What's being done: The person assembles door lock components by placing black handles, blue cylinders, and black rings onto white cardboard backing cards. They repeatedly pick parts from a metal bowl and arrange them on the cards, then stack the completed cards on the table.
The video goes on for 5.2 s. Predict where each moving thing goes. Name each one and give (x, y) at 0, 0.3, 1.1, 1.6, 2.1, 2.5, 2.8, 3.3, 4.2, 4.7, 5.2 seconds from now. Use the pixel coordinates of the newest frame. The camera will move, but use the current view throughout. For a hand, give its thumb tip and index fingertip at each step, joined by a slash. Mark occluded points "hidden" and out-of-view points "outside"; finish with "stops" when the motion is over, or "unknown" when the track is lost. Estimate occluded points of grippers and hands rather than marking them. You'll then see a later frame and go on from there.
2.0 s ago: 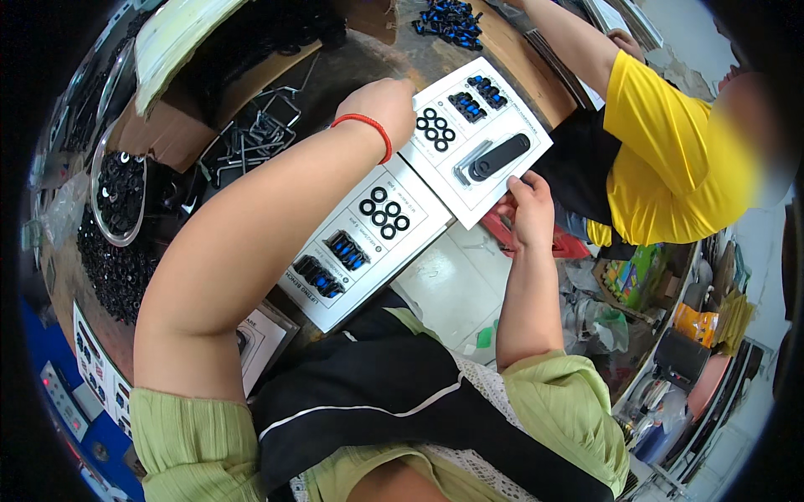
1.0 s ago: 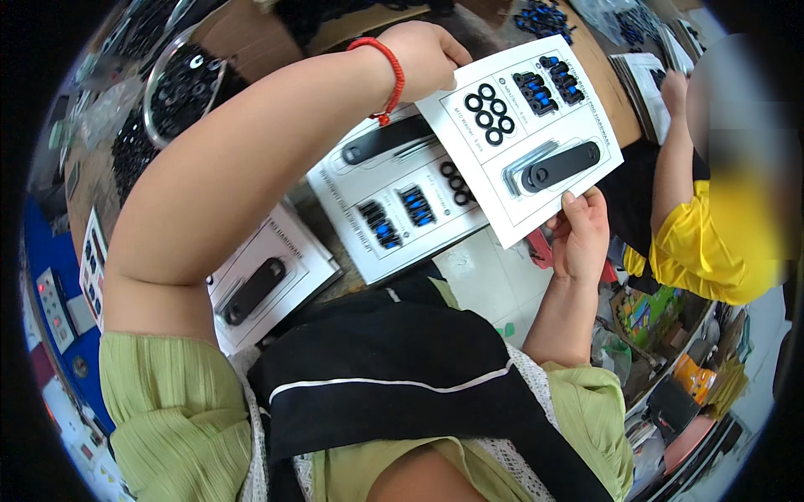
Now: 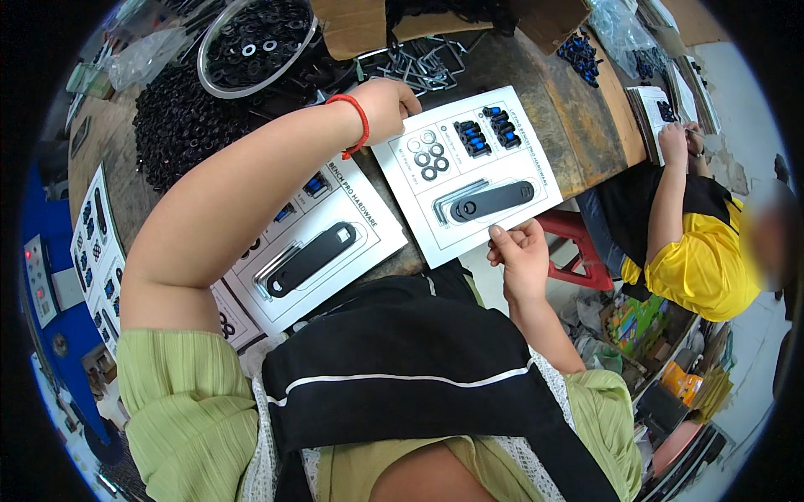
white hardware card with bolts and hex keys: hidden hidden hidden hidden hidden (679, 152) (679, 152) (599, 169) (593, 181) (583, 170) (501, 202)
left hand: (396, 128)/(411, 111) (395, 127)/(411, 110) (416, 178)/(421, 127) (420, 194)/(438, 146) (415, 189)/(436, 126) (360, 179)/(368, 105) (361, 189)/(368, 114) (488, 120)/(470, 95) (508, 113)/(507, 106) (512, 162)/(519, 152) (442, 262)/(454, 203)
right hand: (494, 226)/(503, 225) (494, 226)/(503, 223) (513, 223)/(503, 226) (513, 222)/(503, 223) (512, 222)/(501, 224) (519, 224)/(507, 225) (529, 229)/(518, 228) (613, 222)/(598, 198) (627, 217)/(632, 193) (619, 217)/(629, 189) (573, 224)/(581, 191)

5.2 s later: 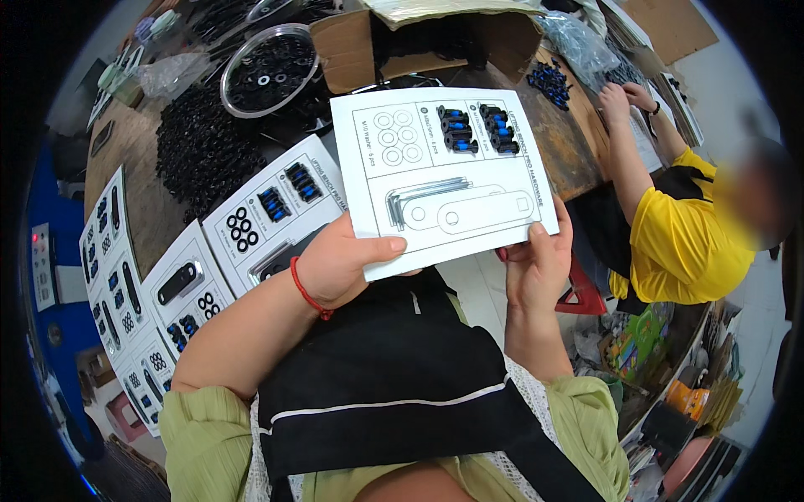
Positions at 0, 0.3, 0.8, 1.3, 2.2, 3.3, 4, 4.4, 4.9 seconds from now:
white hardware card with bolts and hex keys: (442, 173) (386, 212) (371, 244) (410, 208) (460, 170) (450, 182) stops
left hand: (409, 245)/(423, 202) (347, 263)/(369, 217) (287, 275)/(337, 223) (266, 162)/(346, 175) (380, 162)/(383, 152) (366, 151)/(365, 144) (368, 152)/(367, 148) (295, 84)/(294, 81) (288, 99)/(283, 102)
right hand: (539, 222)/(548, 196) (599, 168)/(591, 150) (404, 118)/(391, 112) (467, 117)/(450, 117) (545, 191)/(536, 185) (500, 223)/(489, 230) (499, 228)/(498, 240) (516, 232)/(508, 247) (517, 246)/(510, 254)

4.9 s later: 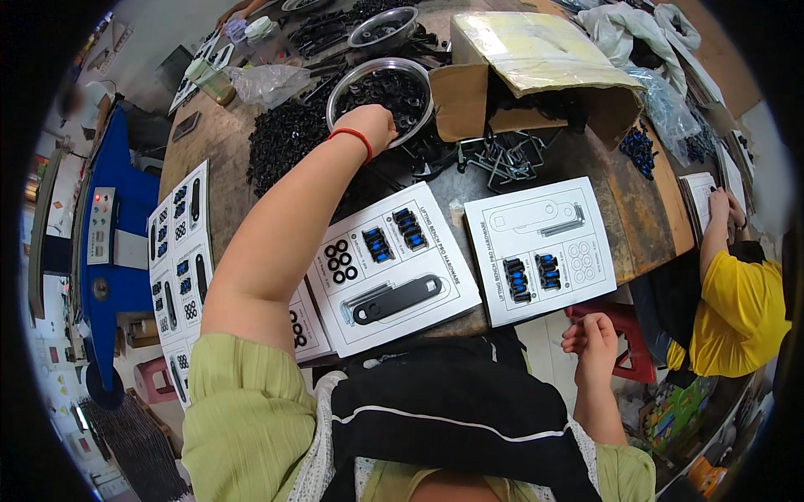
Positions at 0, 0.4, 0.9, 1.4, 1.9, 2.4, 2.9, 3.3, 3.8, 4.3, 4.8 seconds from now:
black washer: hidden (373, 114) (391, 108) (519, 260) (583, 249) stops
black washer: hidden hidden hidden (522, 261) (587, 254) (590, 255) stops
black washer: hidden hidden hidden (515, 259) (552, 259) (575, 258) (570, 259) stops
black washer: hidden hidden hidden hidden hidden hidden (609, 263) (604, 264) (592, 272) stops
left hand: (392, 135)/(386, 136) (377, 122)/(370, 121) (390, 114)/(395, 109) (508, 270)/(503, 258) (567, 254)/(556, 244) (570, 260)/(558, 249) (438, 143)/(430, 136) (464, 177)/(465, 161) (570, 247)/(573, 240) (568, 253)/(572, 251) (563, 250)/(565, 243)
right hand: (590, 315)/(583, 322) (592, 312)/(586, 319) (547, 239)/(543, 227) (523, 267)/(523, 263) (592, 256)/(591, 252) (602, 257)/(602, 250) (610, 268)/(610, 260) (603, 268)/(605, 261) (594, 268)/(594, 262) (591, 272)/(591, 268) (592, 264)/(590, 256)

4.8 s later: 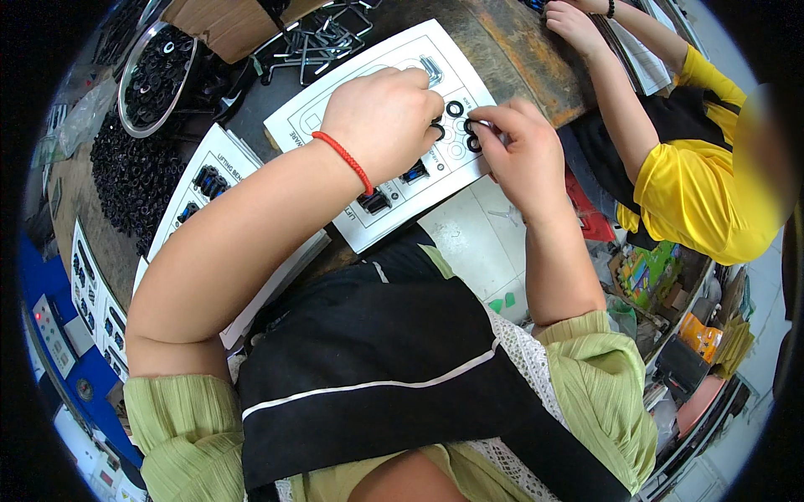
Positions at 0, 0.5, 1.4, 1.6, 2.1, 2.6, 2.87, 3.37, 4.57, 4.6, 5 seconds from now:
black washer: (475, 143) (475, 143) (464, 153) (461, 153) stops
black washer: hidden hidden hidden hidden hidden hidden (153, 88) (468, 106) (475, 147) stops
left hand: (427, 123)/(427, 113) (434, 127)/(428, 120) (295, 130)/(285, 115) (230, 126)/(218, 116) (190, 85)/(182, 79) (156, 89)/(155, 88) (150, 83)/(150, 82) (415, 119)/(407, 80) (195, 326)/(194, 316) (195, 327)/(194, 316) (202, 315)/(199, 302)
right hand: (479, 130)/(474, 119) (468, 119)/(459, 113) (471, 164)/(473, 147) (470, 163)/(476, 148) (493, 147)/(499, 137) (495, 137)/(501, 129) (501, 138)/(504, 129) (469, 111)/(469, 102) outside stops

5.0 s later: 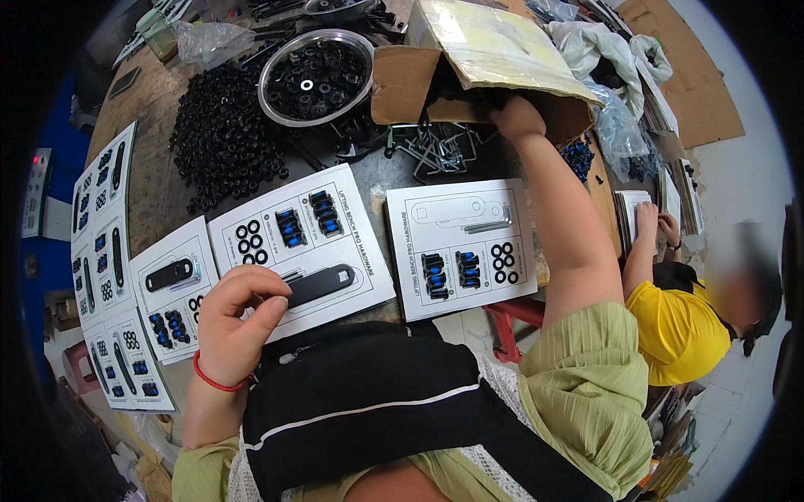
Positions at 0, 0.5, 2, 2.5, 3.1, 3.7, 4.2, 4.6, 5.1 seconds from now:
flat black handle plate with holes: hidden (497, 152) (366, 306) (355, 292) (362, 287) (364, 319) (388, 340) (433, 279) (466, 207)
flat black handle plate with holes: hidden (497, 152) (362, 300) (333, 270) (317, 284) (367, 310) (392, 336) (441, 279) (471, 208)
left hand: (279, 305)/(282, 292) (371, 295)/(378, 264) (359, 303)/(370, 287) (345, 292)/(340, 279) (297, 259)/(341, 256) (370, 301)/(402, 309) (394, 344)/(405, 327) (420, 295)/(430, 267) (457, 219)/(459, 197)
right hand: (495, 112)/(503, 108) (526, 183)/(520, 179) (368, 294)/(369, 284) (361, 303)/(366, 280) (367, 307)/(364, 298) (419, 303)/(405, 271) (420, 331)/(396, 313) (458, 297)/(458, 264) (523, 258)/(540, 227)

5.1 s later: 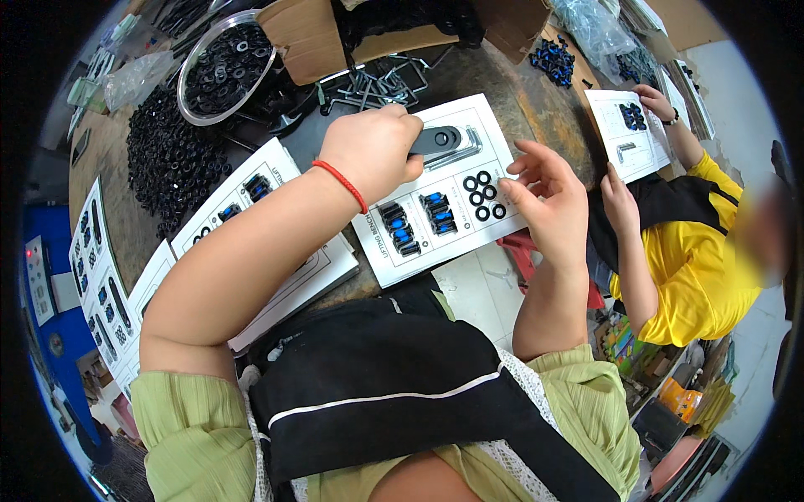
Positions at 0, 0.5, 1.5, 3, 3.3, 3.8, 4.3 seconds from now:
white hardware card with bolts and hex keys: (627, 133) (627, 133) (627, 133) (535, 178) (452, 169) (414, 201) (414, 201)
left hand: (413, 159)/(410, 134) (416, 157)/(412, 135) (414, 147)/(407, 126) (475, 191)/(479, 189) (378, 194)/(380, 182) (359, 253)/(367, 221) (376, 263)/(379, 226)
right hand: (502, 186)/(515, 145) (502, 183)/(512, 154) (511, 186)/(518, 160) (615, 156)/(607, 147) (557, 126)/(548, 117) (528, 161)/(526, 154) (531, 170)/(529, 158)

